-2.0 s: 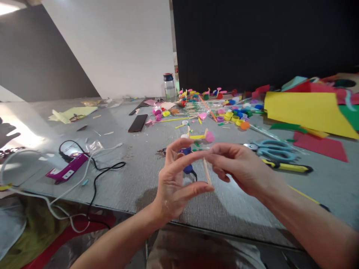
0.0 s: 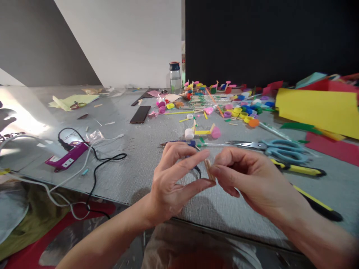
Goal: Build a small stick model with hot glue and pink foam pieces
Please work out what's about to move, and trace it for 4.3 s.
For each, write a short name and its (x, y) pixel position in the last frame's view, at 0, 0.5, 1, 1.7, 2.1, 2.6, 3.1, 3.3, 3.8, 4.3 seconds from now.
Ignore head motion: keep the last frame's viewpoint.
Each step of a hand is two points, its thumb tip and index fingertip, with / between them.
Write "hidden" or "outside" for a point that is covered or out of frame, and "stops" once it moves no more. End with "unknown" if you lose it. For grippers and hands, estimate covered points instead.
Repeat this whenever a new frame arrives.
short wooden sticks glued together: (209, 170) (209, 169) (210, 163) (226, 174) (223, 175) (224, 175) (225, 177) (226, 177) (224, 178) (218, 175)
left hand: (216, 184)/(215, 152) (215, 181)/(216, 153) (214, 175)/(215, 148) (218, 184)/(237, 176) (222, 176)/(222, 169) (225, 183)/(219, 182) (225, 182)/(216, 184) (226, 183)/(216, 184) (220, 176)/(215, 172) (192, 136)/(191, 140)
right hand: (207, 166)/(223, 177) (206, 166)/(224, 178) (244, 130)/(241, 149) (252, 164)/(259, 178) (237, 170)/(232, 173) (229, 171)/(226, 175) (231, 172)/(237, 180) (232, 172)/(238, 182) (232, 173)/(230, 177) (231, 175)/(232, 181)

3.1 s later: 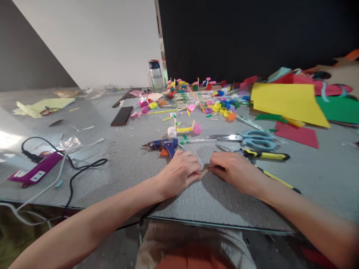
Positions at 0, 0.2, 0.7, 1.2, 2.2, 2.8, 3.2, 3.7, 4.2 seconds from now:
blue hot glue gun: (167, 145) (167, 145) (167, 145) (167, 145) (167, 145) (167, 145) (167, 145) (163, 152) (175, 132)
short wooden sticks glued together: (204, 172) (204, 172) (203, 173) (197, 172) (188, 170) stops
left hand: (204, 177)/(197, 179) (205, 177)/(197, 180) (199, 172)/(195, 169) (170, 136)/(169, 140) (162, 132)/(162, 135) (167, 135)/(167, 138) (160, 130)/(160, 133) (125, 116)/(129, 117) (78, 111)/(84, 113)
right hand: (211, 166)/(216, 174) (212, 167)/(217, 175) (211, 167)/(210, 172) (210, 169)/(211, 175) (186, 146)/(189, 151) (191, 149)/(196, 153) (167, 137)/(171, 142) (166, 157)/(177, 160) (179, 137)/(183, 144)

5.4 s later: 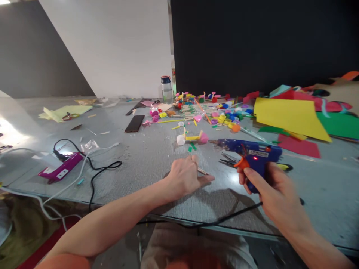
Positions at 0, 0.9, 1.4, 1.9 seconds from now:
left hand: (213, 177)/(195, 166) (212, 173)/(198, 166) (203, 176)/(193, 169) (211, 171)/(201, 168)
right hand: (244, 167)/(243, 170) (246, 172)/(246, 175) (245, 174)/(243, 170) (249, 174)/(244, 168)

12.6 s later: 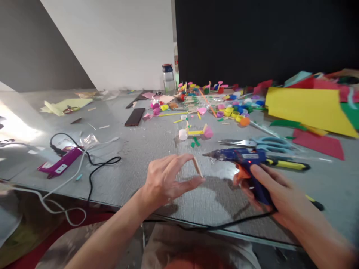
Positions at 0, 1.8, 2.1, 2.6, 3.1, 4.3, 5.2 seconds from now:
blue hot glue gun: (247, 161) (199, 160) stops
short wooden sticks glued together: (198, 167) hidden (193, 143) (180, 145) (198, 156) (203, 166) (205, 166)
single short wooden stick: hidden hidden hidden (184, 175) hidden (206, 156) (209, 165)
right hand: (243, 165)/(238, 174) (195, 155)/(192, 155) (212, 143)/(211, 156) (209, 150)/(201, 147) (191, 184)/(191, 183) (218, 166)/(219, 172) (207, 168)/(213, 177)

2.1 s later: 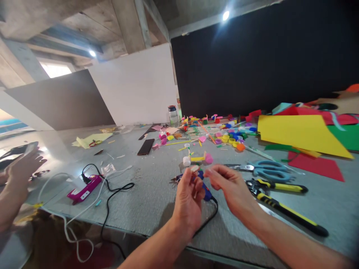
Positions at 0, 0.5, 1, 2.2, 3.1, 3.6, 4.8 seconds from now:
short wooden sticks glued together: (194, 169) (184, 170) (197, 178) (200, 186) (203, 186) (203, 186) (189, 200)
single short wooden stick: hidden (188, 194) hidden (202, 178) (206, 186) (205, 186) (191, 201)
left hand: (190, 167)/(196, 171) (178, 168)/(189, 172) (193, 178)/(199, 178) (210, 196)/(197, 178) (208, 196)/(201, 180) (210, 196)/(202, 181) (191, 209)/(184, 206)
right hand: (206, 168)/(208, 179) (207, 174)/(201, 171) (196, 205)/(196, 204) (211, 186)/(210, 189) (204, 188)/(210, 196) (205, 183)/(214, 194) (198, 196)/(191, 198)

